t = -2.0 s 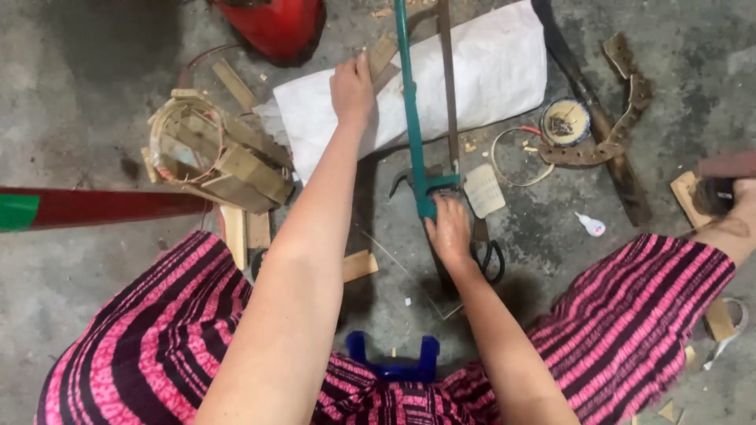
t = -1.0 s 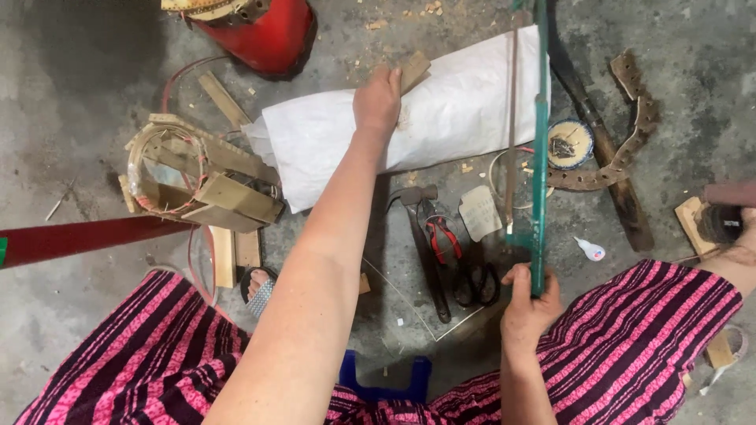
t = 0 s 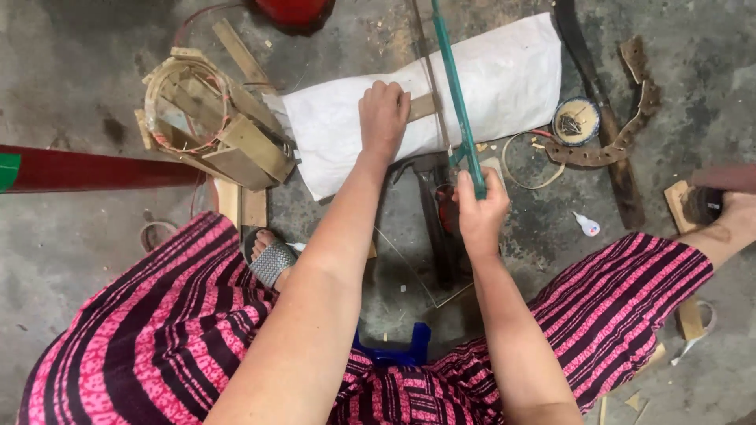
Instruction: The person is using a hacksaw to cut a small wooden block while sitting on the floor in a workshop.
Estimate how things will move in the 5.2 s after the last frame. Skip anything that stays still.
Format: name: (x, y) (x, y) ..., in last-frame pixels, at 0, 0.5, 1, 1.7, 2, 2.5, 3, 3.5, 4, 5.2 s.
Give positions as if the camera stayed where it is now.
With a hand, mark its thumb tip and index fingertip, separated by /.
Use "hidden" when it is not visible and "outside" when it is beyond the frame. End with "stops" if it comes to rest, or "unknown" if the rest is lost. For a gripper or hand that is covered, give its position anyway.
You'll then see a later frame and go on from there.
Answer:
green-framed hacksaw: (452, 77) (450, 84) (452, 82) (413, 100) (412, 97) (414, 94) (419, 76) (417, 68) (415, 64) (412, 110)
left hand: (407, 92)/(400, 101) (395, 92)/(394, 68) (397, 99)/(387, 74) (394, 102)/(383, 61) (391, 102)/(382, 62) (394, 96)/(386, 58) (392, 107)/(386, 60) (393, 107)/(386, 61) (393, 107)/(387, 59) (407, 92)/(388, 61)
right hand: (466, 173)/(461, 183) (461, 185)/(463, 187) (463, 184)/(462, 195) (434, 202)/(440, 200) (435, 203)/(441, 205) (437, 202)/(442, 207) (432, 179)/(439, 181) (428, 166)/(434, 167) (423, 164)/(429, 163) (433, 227)/(439, 231)

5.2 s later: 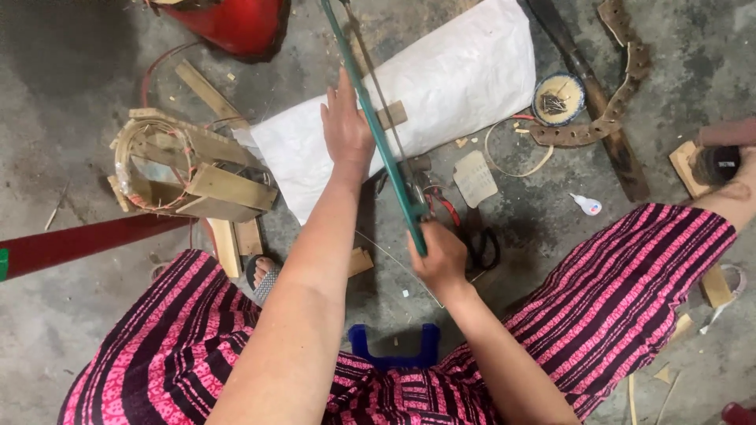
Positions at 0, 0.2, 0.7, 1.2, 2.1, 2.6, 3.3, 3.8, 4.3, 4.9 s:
green-framed hacksaw: (372, 118) (349, 69) (359, 116) (358, 72) (365, 96) (367, 97) (348, 51) (357, 64) (365, 77) (351, 62)
left hand: (369, 97)/(345, 69) (367, 96)/(344, 69) (369, 89)/(336, 65) (358, 113)/(344, 70) stops
right hand: (413, 233)/(419, 237) (387, 171)/(394, 168) (406, 228)/(410, 227) (391, 181)/(396, 173) (402, 208)/(407, 208) (405, 211)/(413, 207) (379, 155)/(391, 162) (394, 168)/(399, 168) (405, 186)/(414, 193) (390, 168)/(398, 167)

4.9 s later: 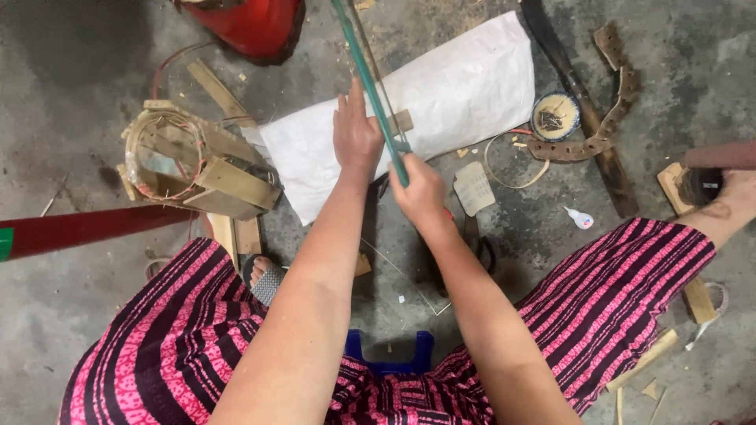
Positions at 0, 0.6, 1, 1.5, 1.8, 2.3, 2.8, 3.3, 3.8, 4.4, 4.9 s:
green-framed hacksaw: (363, 68) (364, 65) (381, 101) (391, 116) (384, 98) (373, 85) (372, 76) (367, 71) (373, 68) (387, 93) (382, 81)
right hand: (394, 171)/(401, 171) (390, 162)/(401, 175) (410, 203)/(417, 210) (414, 219)/(423, 220) (409, 199)/(416, 215) (403, 187)/(413, 199) (402, 181)/(410, 184) (400, 176)/(408, 176) (395, 169)/(408, 182) (415, 198)/(421, 200) (410, 181)/(419, 194)

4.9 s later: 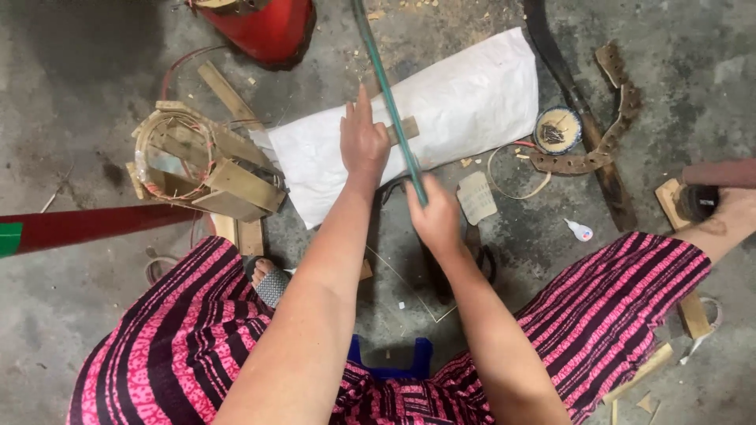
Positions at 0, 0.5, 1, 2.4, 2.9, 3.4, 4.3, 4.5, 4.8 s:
green-framed hacksaw: (385, 85) (383, 96) (405, 119) (442, 111) (409, 100) (415, 107) (428, 116) (433, 113) (447, 135)
small flat wooden block: (400, 130) (401, 120) (396, 121) (405, 129) (401, 130) (401, 125) (404, 133) (402, 136) (417, 175)
left hand: (373, 126)/(362, 87) (371, 123)/(357, 80) (375, 120)/(360, 81) (384, 124)/(374, 89) (382, 123)/(371, 86) (381, 119)/(364, 86) (383, 120)/(373, 87) (385, 116)/(368, 85) (434, 112)/(440, 88)
right hand: (409, 184)/(417, 198) (417, 203)/(428, 206) (441, 217)/(448, 224) (455, 213)/(453, 217) (434, 186)/(434, 190) (437, 207)/(437, 209) (444, 211)/(441, 221) (447, 217)/(443, 221) (461, 245)/(453, 259)

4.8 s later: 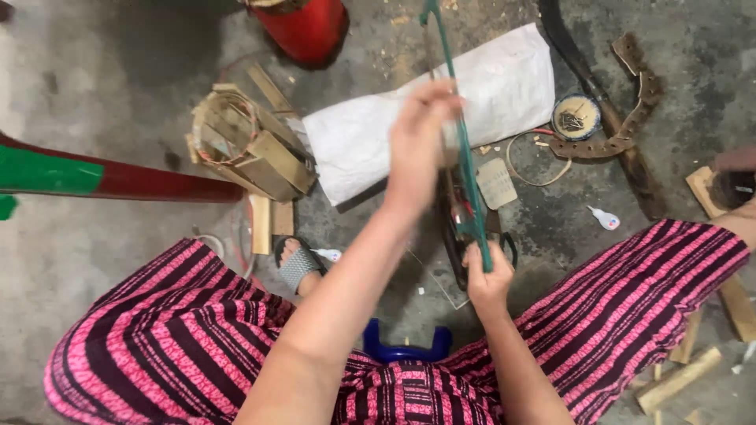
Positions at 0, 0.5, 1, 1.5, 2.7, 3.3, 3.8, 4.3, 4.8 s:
green-framed hacksaw: (463, 142) (471, 169) (495, 168) (493, 169) (504, 178) (511, 158) (444, 101) (435, 106) (411, 112)
small flat wooden block: (434, 172) (497, 305) (497, 305) (497, 305) (437, 158) (420, 135) (418, 128) (415, 136) (420, 138)
left hand: (446, 101)/(452, 84) outside (420, 296)/(435, 294) outside (434, 167)/(430, 152) (409, 132)/(418, 123) (406, 126)/(402, 124) (397, 121)/(394, 108) (397, 131)/(397, 110)
right hand: (475, 245)/(466, 259) (476, 272)/(469, 286) (493, 270)/(486, 284) (493, 268)/(485, 280) (508, 295)/(495, 308) (508, 266)/(494, 279) (458, 182)/(454, 200) (448, 191)/(450, 195) (429, 198)/(434, 198)

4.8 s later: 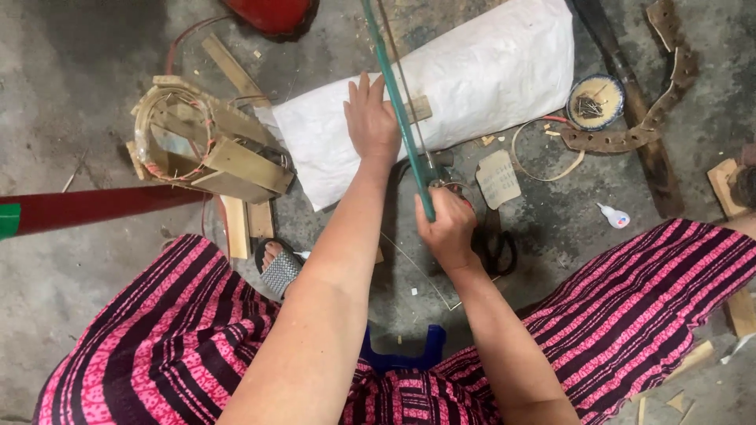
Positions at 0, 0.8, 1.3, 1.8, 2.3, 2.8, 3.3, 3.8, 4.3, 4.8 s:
green-framed hacksaw: (395, 94) (387, 96) (383, 72) (392, 94) (394, 99) (400, 106) (394, 95) (393, 83) (391, 76) (384, 66)
right hand: (420, 198)/(426, 198) (414, 203)/(423, 209) (408, 172)/(418, 173) (424, 200)/(431, 195) (421, 201)/(428, 208) (422, 208)/(430, 209) (417, 197)/(425, 207) (417, 184)/(423, 190) (409, 171)/(418, 184) (402, 166)/(413, 178)

